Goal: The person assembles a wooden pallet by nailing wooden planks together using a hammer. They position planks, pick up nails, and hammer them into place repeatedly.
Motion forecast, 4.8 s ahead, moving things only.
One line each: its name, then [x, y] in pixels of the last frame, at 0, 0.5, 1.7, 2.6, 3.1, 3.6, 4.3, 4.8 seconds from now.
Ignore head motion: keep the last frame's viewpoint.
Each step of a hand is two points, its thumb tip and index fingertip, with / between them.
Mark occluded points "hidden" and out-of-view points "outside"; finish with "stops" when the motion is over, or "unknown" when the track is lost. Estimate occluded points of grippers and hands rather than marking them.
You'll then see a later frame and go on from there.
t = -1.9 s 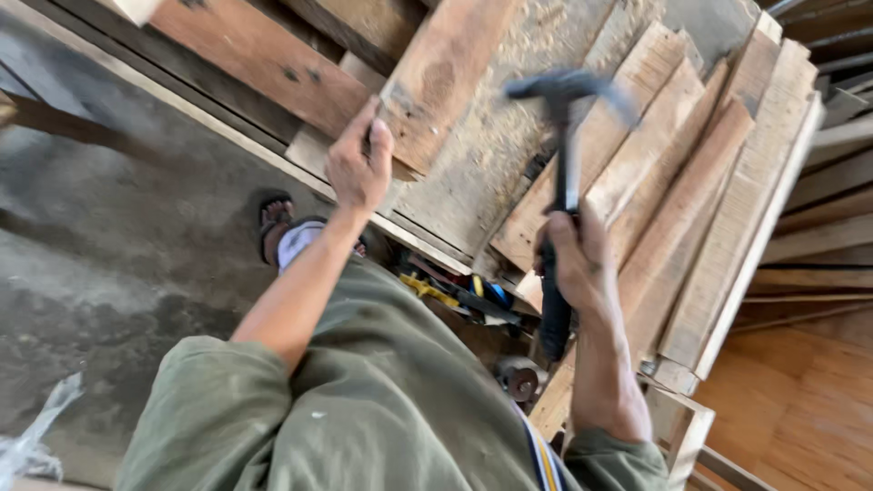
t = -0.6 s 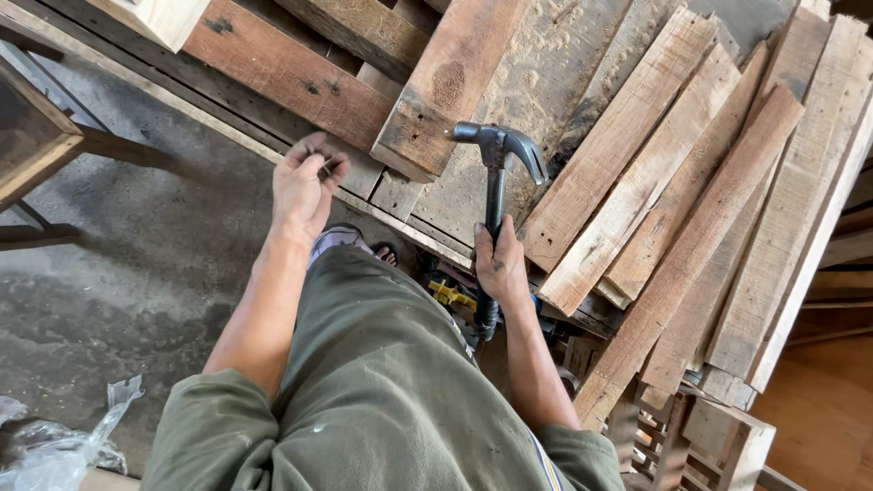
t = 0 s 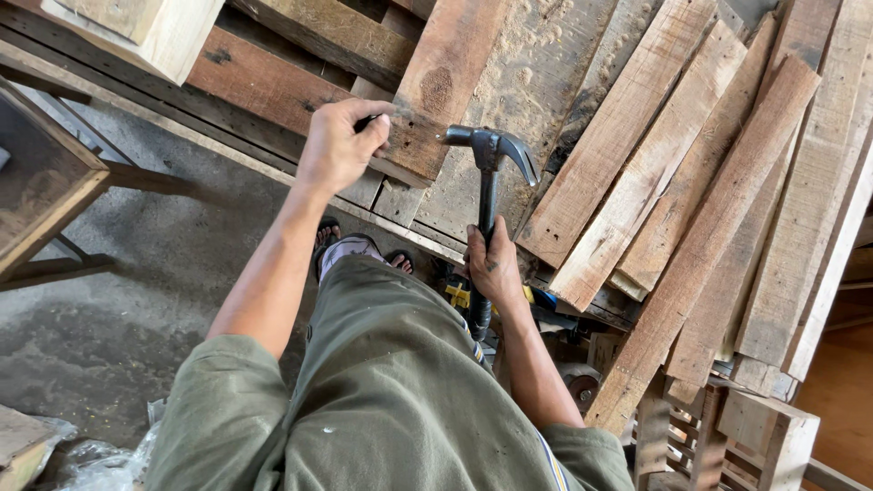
claw hammer with black handle: [488, 202] [490, 202] [469, 157] [459, 162] [468, 160] [454, 163] [503, 130] [464, 150]
left hand: [391, 126]/[393, 114] [407, 116]/[404, 116] [367, 152]/[358, 119] [368, 151]/[353, 131] [369, 154]/[353, 134] [369, 155]/[355, 135] [370, 157]/[355, 138] [370, 151]/[350, 131]
right hand: [470, 227]/[478, 234] [473, 227]/[478, 232] [474, 187]/[480, 184] [468, 192]/[479, 191] [468, 192]/[474, 191] [476, 191]/[486, 188] [518, 196]/[517, 196] [466, 192]/[470, 199]

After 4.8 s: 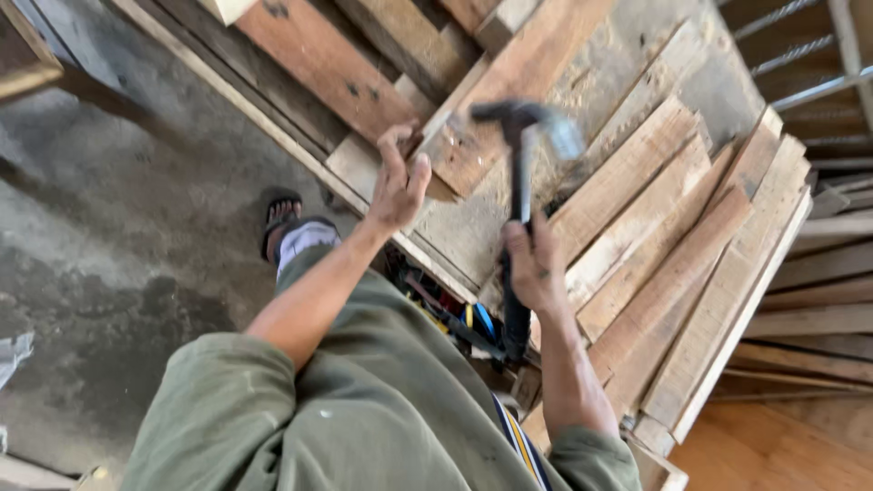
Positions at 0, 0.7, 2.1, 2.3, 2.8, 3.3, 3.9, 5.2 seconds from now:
claw hammer with black handle: [521, 194] [510, 230] hidden [482, 244] [478, 272] [483, 273] [471, 275] [598, 216]
handful of steel nails: hidden hidden hidden hidden outside outside [579, 78] [570, 80]
left hand: [421, 159]/[406, 132] [371, 182]/[364, 164] outside outside outside outside [596, 85]/[584, 85] [579, 83]/[580, 78]
right hand: [513, 233]/[510, 238] [490, 255]/[492, 271] unknown

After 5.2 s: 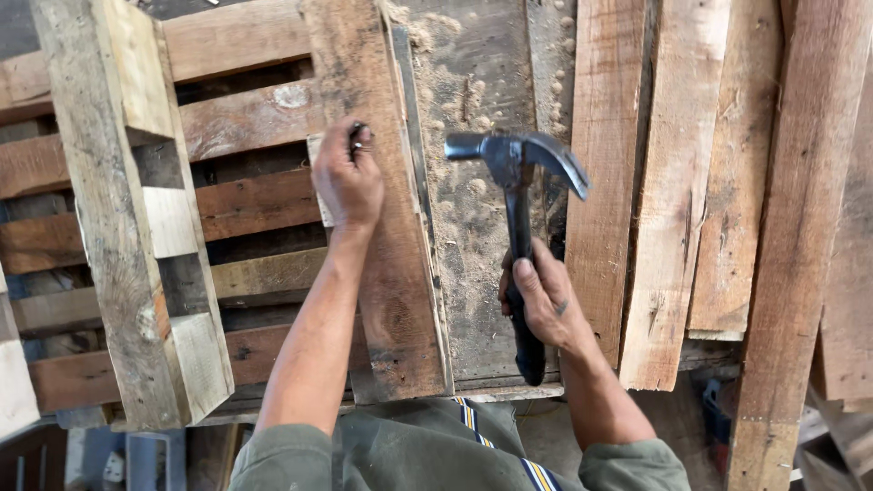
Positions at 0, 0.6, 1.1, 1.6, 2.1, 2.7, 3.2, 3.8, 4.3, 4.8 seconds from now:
claw hammer with black handle: [518, 225] [438, 199] [418, 185] [438, 159] [427, 163] [388, 209] [426, 185] [427, 200] [433, 167] [433, 167]
handful of steel nails: [357, 139] [366, 133] [373, 127] [350, 143] hidden hidden hidden hidden hidden hidden
left hand: [367, 127]/[363, 122] [371, 128]/[370, 118] [375, 126]/[373, 111] [360, 150]/[343, 130] [372, 232]/[313, 221] [366, 237]/[317, 210] [364, 235]/[314, 207] [356, 238]/[309, 209] [371, 220]/[318, 193] [367, 222]/[313, 199]
right hand: [520, 263]/[509, 266] [436, 245]/[452, 246] [421, 214]/[443, 222] [445, 208]/[452, 204] [429, 190]/[450, 191] [411, 245]/[428, 247] [433, 204]/[447, 210] [443, 211]/[456, 215] [439, 192]/[450, 189] [430, 185]/[448, 187]

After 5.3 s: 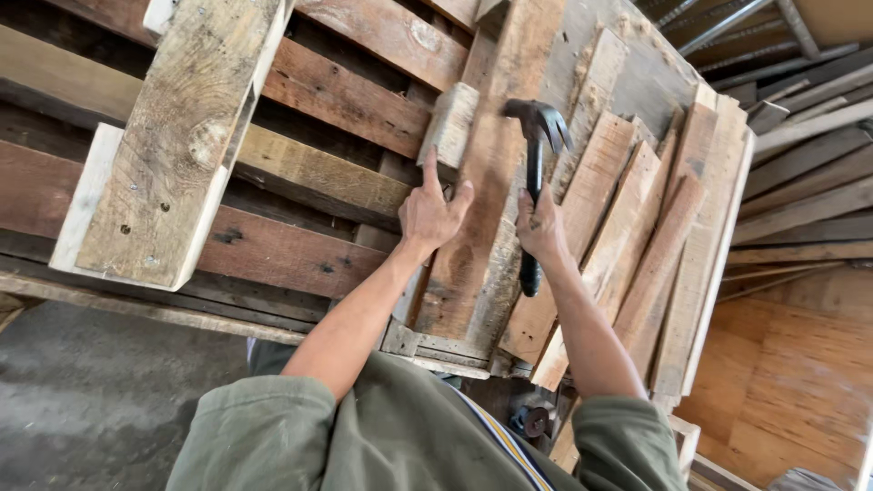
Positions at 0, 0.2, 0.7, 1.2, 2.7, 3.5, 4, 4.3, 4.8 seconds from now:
claw hammer with black handle: [535, 175] [537, 177] [552, 268] [593, 258] [566, 230] [793, 390] [800, 380] [534, 233] [533, 215]
handful of steel nails: hidden hidden [489, 136] [489, 154] hidden hidden hidden hidden hidden
left hand: [469, 193]/[426, 153] [457, 190]/[422, 160] [499, 142]/[499, 131] [495, 154]/[502, 146] [457, 204]/[426, 166] [454, 202]/[437, 177] [449, 207]/[433, 185] [450, 206]/[439, 184] [453, 204]/[440, 188]
right hand: [524, 197]/[529, 204] [533, 201]/[531, 214] [545, 282]/[531, 289] [577, 282]/[561, 281] [556, 256]/[550, 252] [720, 331]/[710, 302] [708, 301]/[695, 271] [531, 249]/[523, 253] [525, 239]/[521, 244]

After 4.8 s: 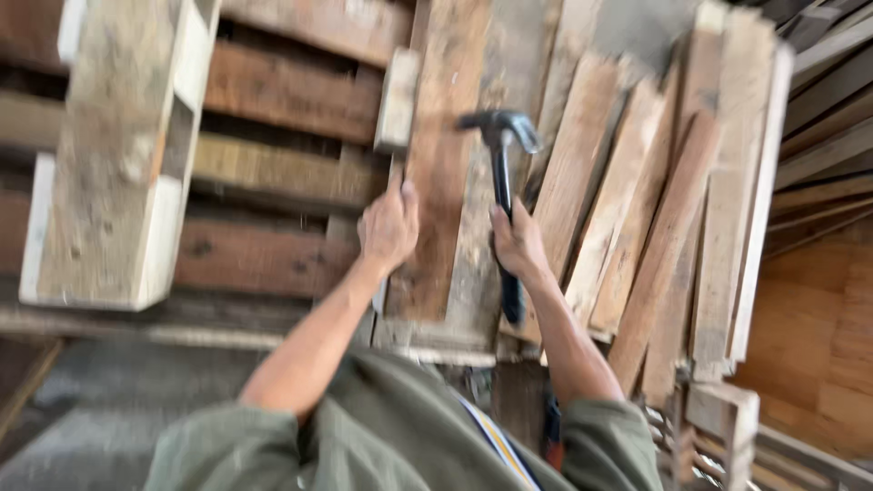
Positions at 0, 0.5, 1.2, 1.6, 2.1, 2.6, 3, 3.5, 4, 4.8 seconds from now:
claw hammer with black handle: [502, 187] [498, 186] [502, 172] [493, 193] [580, 138] [617, 111] [534, 147] [501, 202] [552, 315] [546, 298]
left hand: [414, 189]/[403, 175] [412, 193]/[403, 179] [412, 190]/[407, 187] [410, 190]/[406, 183] [413, 188]/[413, 191] [412, 187]/[410, 189] [412, 180]/[413, 182] [416, 178]/[418, 184] [427, 192]/[413, 159] [470, 204]/[433, 140]
right hand: [497, 213]/[496, 219] [493, 207]/[498, 210] [510, 207]/[504, 218] [488, 208]/[492, 206] [519, 142]/[519, 141] [576, 149]/[552, 139] [537, 180]/[523, 190] [495, 218]/[496, 231] [527, 320]/[529, 329] [530, 308]/[527, 306]

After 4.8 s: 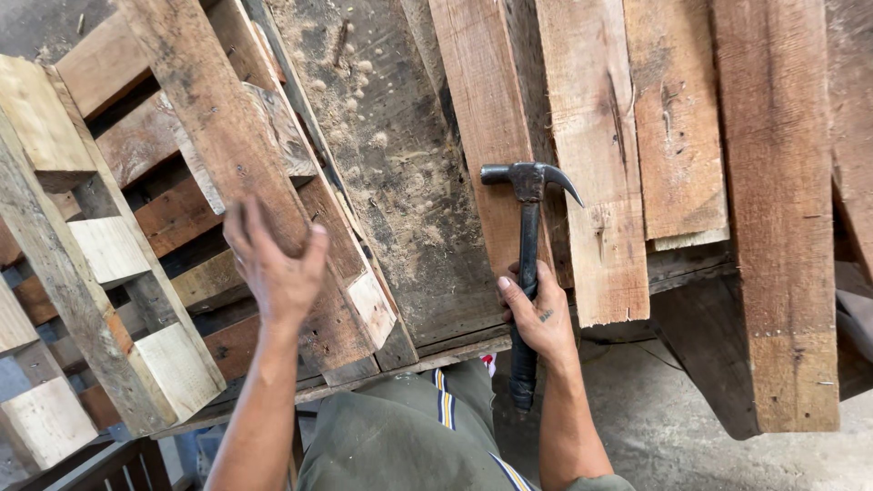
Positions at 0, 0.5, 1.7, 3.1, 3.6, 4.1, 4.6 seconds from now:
claw hammer with black handle: [528, 252] [531, 249] [436, 267] [411, 324] [429, 338] stops
left hand: [319, 227]/[240, 197] [297, 165]/[193, 122] [268, 297]/[280, 276] [147, 427]/[72, 437] [180, 412]/[108, 428] [182, 420]/[107, 432] [200, 433]/[134, 442]
right hand: [500, 281]/[511, 271] [506, 280]/[514, 272] [431, 273]/[423, 279] [413, 329]/[426, 313] [289, 378]/[336, 338] [294, 370]/[339, 336] [326, 377]/[364, 327]

